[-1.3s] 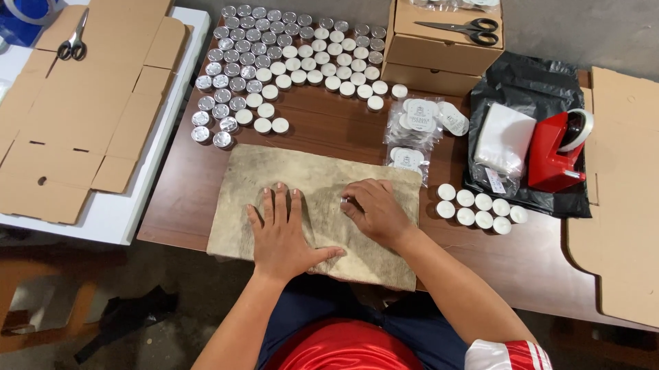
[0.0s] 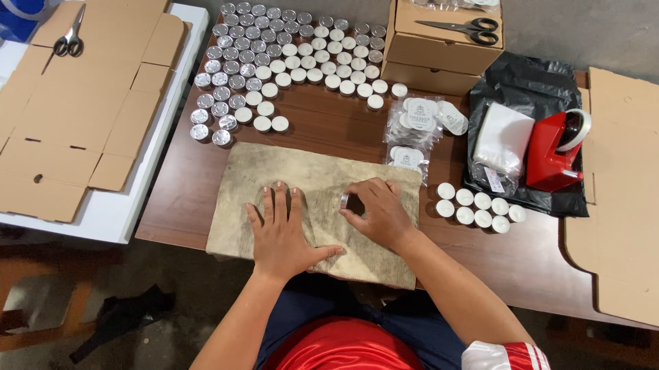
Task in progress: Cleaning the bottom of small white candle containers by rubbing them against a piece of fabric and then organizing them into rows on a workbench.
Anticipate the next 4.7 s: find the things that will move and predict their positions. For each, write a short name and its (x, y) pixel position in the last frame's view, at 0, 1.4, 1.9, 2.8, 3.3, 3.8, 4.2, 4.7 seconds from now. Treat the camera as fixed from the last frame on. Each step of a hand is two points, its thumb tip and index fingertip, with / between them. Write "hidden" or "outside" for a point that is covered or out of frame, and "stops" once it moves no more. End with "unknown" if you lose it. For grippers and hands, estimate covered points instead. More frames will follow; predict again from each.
white tealight candle in metal cup: (345, 201) (352, 190) (343, 222) (349, 203) (346, 213) (349, 206) (347, 215) (353, 231)
right hand: (345, 213)/(347, 191) (348, 199)/(353, 182) (338, 233)/(342, 217) (339, 209)/(345, 195) (337, 228)/(342, 205) (343, 219)/(342, 198) (341, 227)/(340, 206) (350, 243)/(346, 223)

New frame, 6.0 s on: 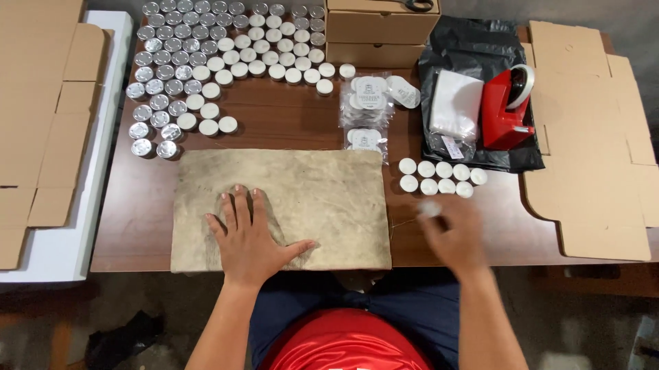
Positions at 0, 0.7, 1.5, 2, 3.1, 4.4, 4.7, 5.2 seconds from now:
white tealight candle in metal cup: (429, 210) (477, 191) stops
white tealight candle in metal cup: (228, 125) (228, 125) hidden hidden (283, 204) (287, 200) (287, 184) (286, 205)
white tealight candle in metal cup: (209, 127) (209, 127) (209, 128) (220, 133) (239, 166) stops
right hand: (420, 215)/(422, 206) (481, 202)/(501, 186) (222, 148)/(211, 133) (223, 145)/(222, 128) (285, 217)/(276, 198) (286, 216)/(285, 197) (285, 185)/(285, 176) (284, 219)/(283, 201)

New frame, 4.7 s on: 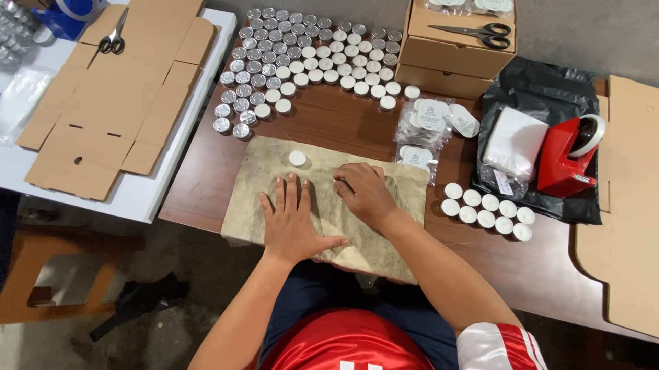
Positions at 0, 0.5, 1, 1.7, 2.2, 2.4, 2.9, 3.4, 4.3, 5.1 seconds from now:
white tealight candle in metal cup: (337, 183) (331, 202) (339, 179) (331, 204) (342, 174) (341, 175) (338, 183) (340, 178) (340, 172) (332, 190)
right hand: (334, 184)/(336, 176) (326, 214)/(328, 199) (332, 185)/(337, 173) (326, 216)/(329, 198) (337, 182)/(339, 165) (334, 187)/(339, 166) (330, 194)/(334, 177) (333, 190)/(337, 173) (334, 183)/(338, 167) (326, 202)/(330, 185)

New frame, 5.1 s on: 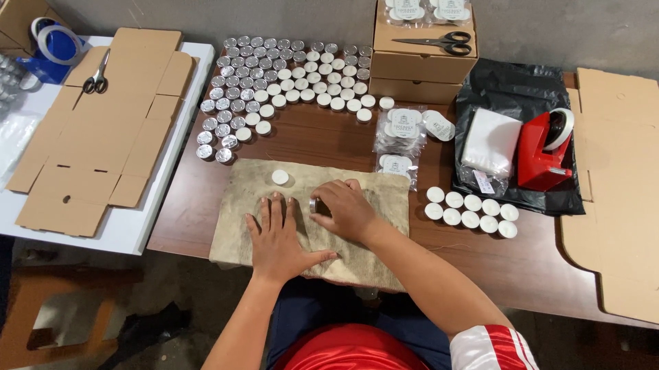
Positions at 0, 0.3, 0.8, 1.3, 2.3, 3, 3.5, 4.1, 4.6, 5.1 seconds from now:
white tealight candle in metal cup: (314, 205) (318, 195) (323, 187) (308, 229) (366, 226) (527, 214) stops
white tealight candle in metal cup: (280, 177) (280, 177) (280, 177) (280, 177) (280, 177) (280, 177) (280, 177) (291, 181) (326, 198) (318, 225)
right hand: (311, 217)/(314, 200) (312, 208)/(317, 194) (319, 185)/(320, 176) (306, 240)/(307, 223) (362, 237)/(357, 216) (535, 232)/(553, 208) (330, 218)/(326, 199) (288, 191)/(285, 178) (322, 208)/(324, 192) (312, 238)/(313, 221)

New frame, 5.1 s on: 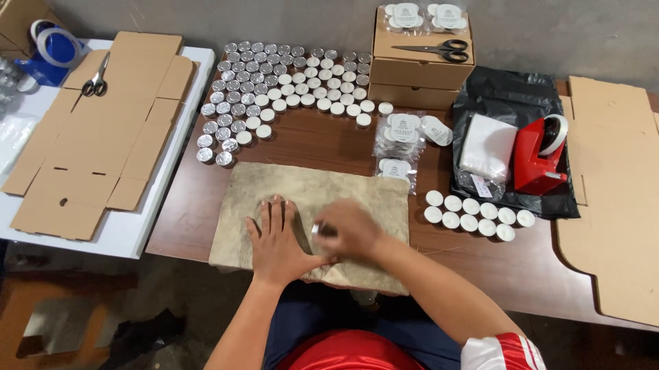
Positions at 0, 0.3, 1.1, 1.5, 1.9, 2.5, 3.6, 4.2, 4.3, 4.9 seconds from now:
white tealight candle in metal cup: (318, 229) (330, 197) (339, 202) (338, 198) (332, 216) (328, 214) (333, 204) stops
left hand: (334, 257)/(288, 202) (339, 258)/(289, 203) (340, 260)/(289, 202) (340, 259)/(305, 210) stops
right hand: (313, 242)/(314, 225) (325, 211)/(325, 190) (332, 213)/(331, 199) (330, 210)/(332, 194) (331, 207)/(325, 207) (321, 227)/(325, 213) (327, 213)/(332, 197) (330, 199)/(332, 191) (324, 216)/(331, 192) (329, 212)/(333, 194)

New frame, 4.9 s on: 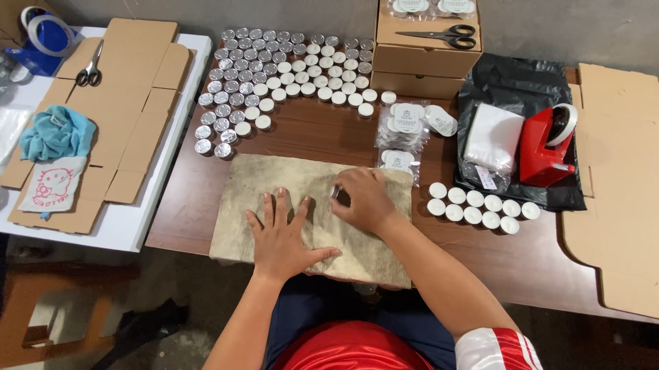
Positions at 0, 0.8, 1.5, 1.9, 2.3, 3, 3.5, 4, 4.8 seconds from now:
white tealight candle in metal cup: (337, 192) (329, 194) (323, 221) (325, 221) (327, 222) (334, 212) stops
right hand: (330, 204)/(335, 187) (327, 207)/(328, 187) (322, 231)/(317, 217) (323, 230)/(322, 213) (315, 240)/(329, 212) (323, 240)/(332, 201) (328, 224)/(334, 206) (330, 224)/(334, 209) (319, 230)/(322, 180)

